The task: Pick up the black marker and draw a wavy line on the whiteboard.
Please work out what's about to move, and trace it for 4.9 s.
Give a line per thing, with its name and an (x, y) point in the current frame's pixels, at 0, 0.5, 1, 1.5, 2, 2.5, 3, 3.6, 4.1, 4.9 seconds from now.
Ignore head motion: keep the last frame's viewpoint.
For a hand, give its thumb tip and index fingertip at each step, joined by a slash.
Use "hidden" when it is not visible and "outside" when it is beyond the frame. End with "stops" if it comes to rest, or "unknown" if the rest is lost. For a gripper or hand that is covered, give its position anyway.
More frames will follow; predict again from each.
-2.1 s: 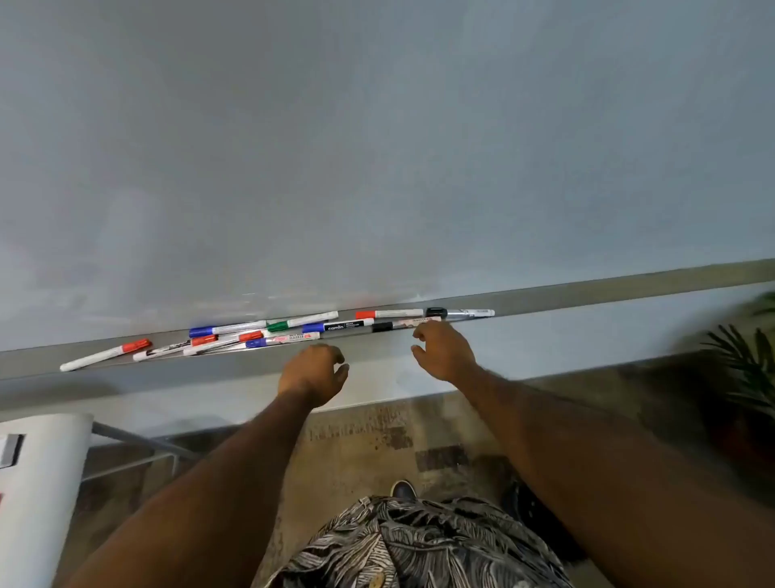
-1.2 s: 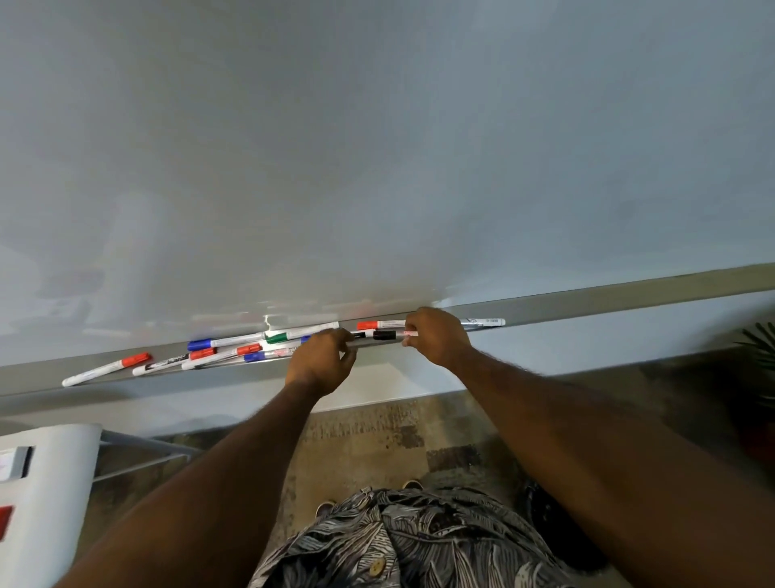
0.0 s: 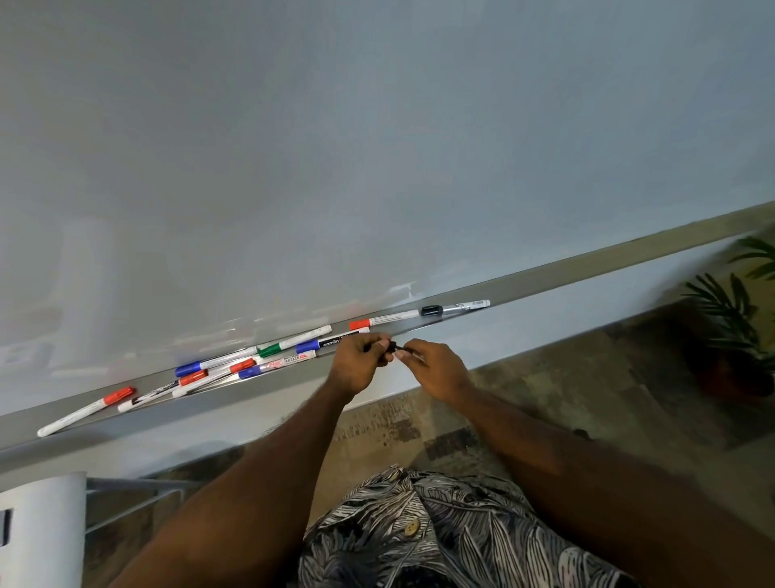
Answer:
black whiteboard marker: (411, 353) (439, 344) (436, 328) (419, 158) outside outside outside outside outside outside
black marker cap: (390, 347) (383, 329) stops
left hand: (379, 338)/(387, 340) (381, 328)/(385, 323) (385, 323)/(385, 313) (328, 133)/(325, 86) outside outside outside outside outside outside
right hand: (402, 351)/(403, 355) (435, 348)/(431, 348) (430, 327)/(426, 320) (413, 162)/(424, 145) outside outside outside outside outside outside

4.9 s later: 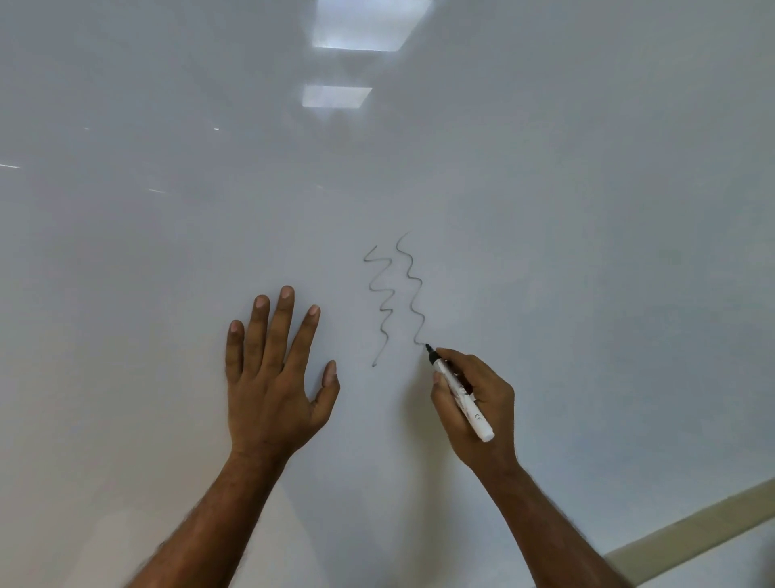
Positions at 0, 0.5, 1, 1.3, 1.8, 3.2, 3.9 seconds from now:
black whiteboard marker: (460, 395) (466, 444) (487, 524) outside outside outside outside
left hand: (326, 358)/(305, 304) (325, 382)/(305, 328) (384, 542)/(387, 493) outside outside outside outside
right hand: (438, 379)/(433, 358) (439, 429)/(435, 413) (467, 504)/(459, 497) (485, 587)/(482, 585) outside outside outside

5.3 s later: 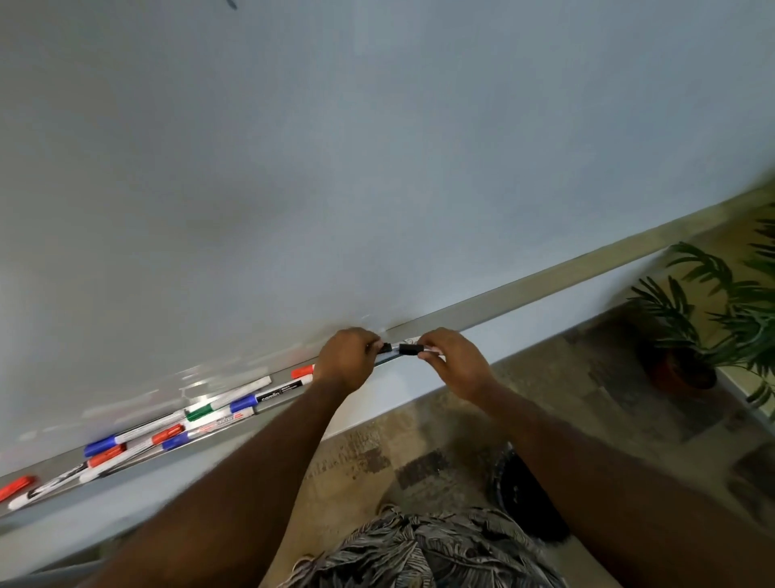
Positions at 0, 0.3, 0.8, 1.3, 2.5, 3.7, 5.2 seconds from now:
black whiteboard marker: (426, 350) (462, 323) (479, 311) (488, 310) (474, 332) stops
black marker cap: (411, 349) (443, 326) (461, 320) (457, 324) (455, 332) stops
black whiteboard marker: (403, 342) (403, 342) (403, 342) (403, 342) (372, 355) (419, 387) (289, 150)
black marker cap: (385, 347) hidden hidden hidden (361, 351) (343, 368) (311, 397)
left hand: (380, 338)/(381, 348) (395, 343)/(395, 342) (400, 342)/(396, 338) (397, 342)/(393, 336) (350, 344)/(362, 355) (344, 375)/(346, 368) (28, 8)/outside
right hand: (424, 350)/(423, 343) (451, 332)/(452, 327) (469, 324)/(466, 320) (455, 321)/(453, 313) (365, 361)/(368, 358) (412, 393)/(408, 405) (267, 124)/(225, 40)

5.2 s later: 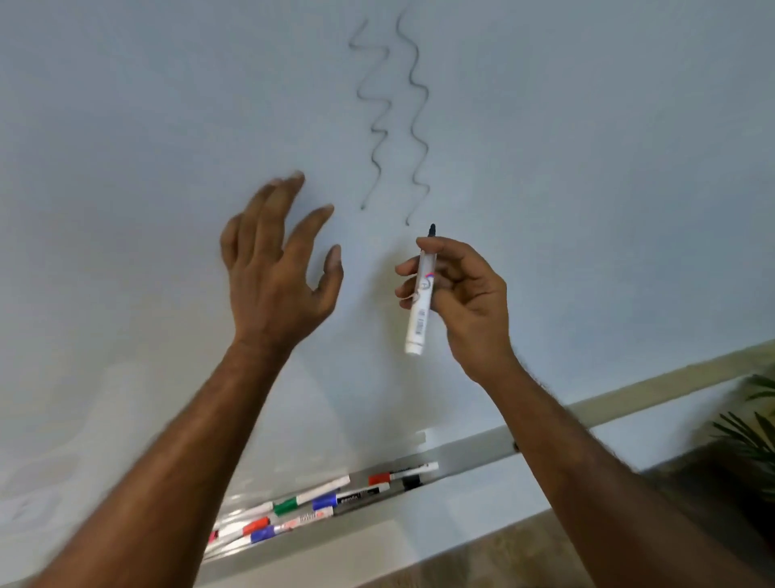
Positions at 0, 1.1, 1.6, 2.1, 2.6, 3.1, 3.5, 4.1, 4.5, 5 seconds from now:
black whiteboard marker: (423, 295) (364, 262) (360, 137) (375, 257) (409, 323) (486, 407) (518, 479) (546, 500) (548, 500) (530, 493)
black marker cap: (412, 483) (412, 483) (412, 483) (412, 483) (412, 483) (412, 483) (424, 479) (441, 474) (451, 471) (463, 470)
left hand: (327, 236)/(315, 201) (314, 193)/(291, 133) (320, 250)/(296, 190) (323, 255)/(294, 196) (340, 335)/(314, 280) (401, 475)/(406, 427) (419, 497)/(426, 469) (416, 484)/(426, 472) (448, 484)/(445, 465) (463, 479)/(465, 462)
right hand: (424, 284)/(416, 248) (339, 232)/(349, 233) (335, 127)/(338, 88) (352, 256)/(352, 223) (387, 322)/(383, 295) (463, 395)/(456, 390) (496, 470)/(489, 465) (521, 492)/(513, 487) (525, 489)/(515, 487) (508, 475)/(498, 474)

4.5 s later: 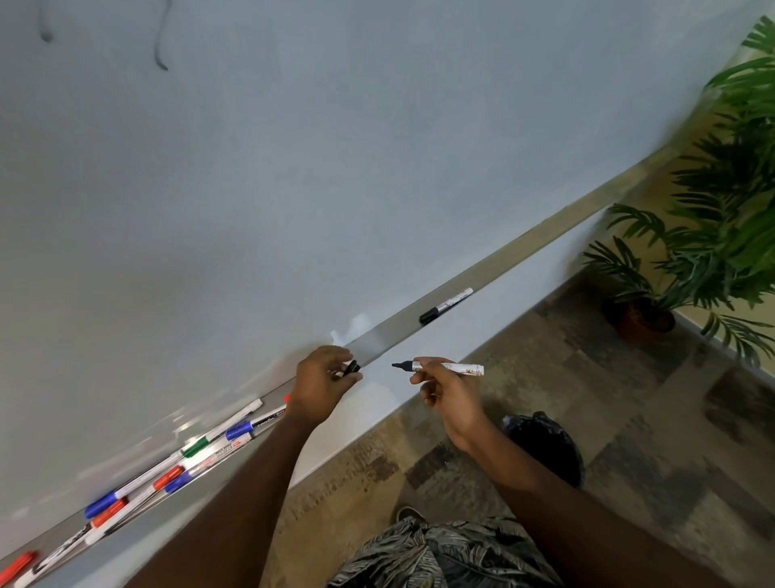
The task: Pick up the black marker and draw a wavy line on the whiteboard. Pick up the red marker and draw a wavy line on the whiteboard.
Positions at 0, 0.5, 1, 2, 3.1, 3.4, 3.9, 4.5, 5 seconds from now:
black whiteboard marker: (441, 367) (421, 369) (424, 377) (476, 421) (589, 445) (589, 445) hidden hidden hidden
black marker cap: (351, 367) (356, 364) (383, 374) (440, 406) hidden hidden hidden hidden hidden
red whiteboard marker: (289, 398) (289, 398) (289, 398) (289, 398) (289, 398) (289, 398) (289, 398) (289, 398) (305, 389)
left hand: (356, 377)/(351, 360) (362, 372)/(363, 355) (383, 383)/(392, 368) (448, 414)/(455, 410) (502, 415)/(494, 404) (495, 419)/(478, 390) (429, 430)/(407, 382) (306, 450)/(271, 413) (245, 470)/(199, 445)
right hand: (423, 362)/(415, 362) (404, 356)/(397, 356) (406, 361)/(397, 372) (467, 422)/(473, 409) (606, 437)/(607, 422) (541, 444)/(559, 412) (458, 430)/(468, 383) (344, 420)/(341, 378) (306, 393)/(301, 388)

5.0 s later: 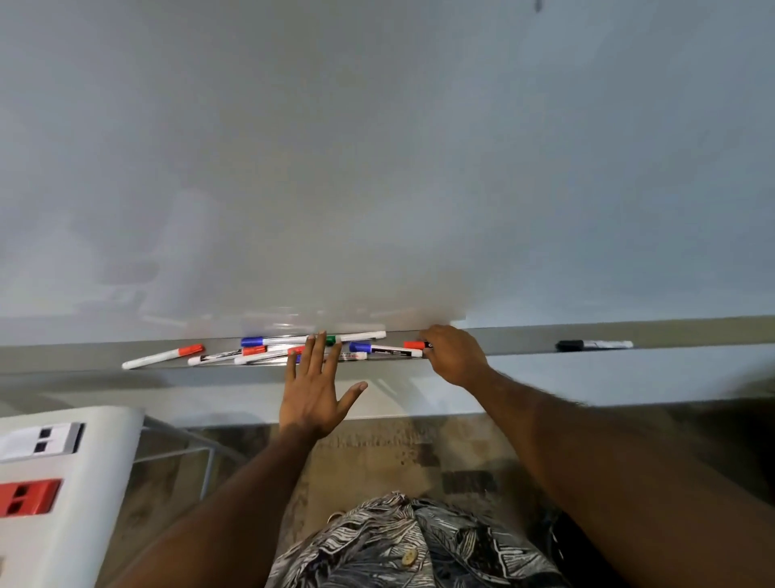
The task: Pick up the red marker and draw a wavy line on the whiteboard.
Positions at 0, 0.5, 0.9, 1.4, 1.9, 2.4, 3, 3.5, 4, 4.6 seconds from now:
red whiteboard marker: (427, 346) (427, 343) (435, 354) (452, 380) (498, 382) (513, 375) (479, 292) (478, 135) outside (480, 84)
red marker cap: (414, 344) (415, 341) (425, 348) (438, 366) (443, 344) (448, 350) (447, 344) (447, 344) (447, 344) hidden
left hand: (361, 379)/(334, 340) (365, 359)/(345, 331) (415, 342)/(412, 354) (440, 363)/(434, 372) (444, 343)/(441, 337) (445, 345)/(444, 338) (431, 258)/(432, 233) outside outside outside
right hand: (427, 350)/(423, 343) (428, 346)/(425, 337) (427, 357)/(424, 349) (441, 372)/(441, 364) (494, 377)/(493, 365) (506, 366)/(507, 350) (472, 285)/(467, 280) (447, 83)/(472, 19) outside outside

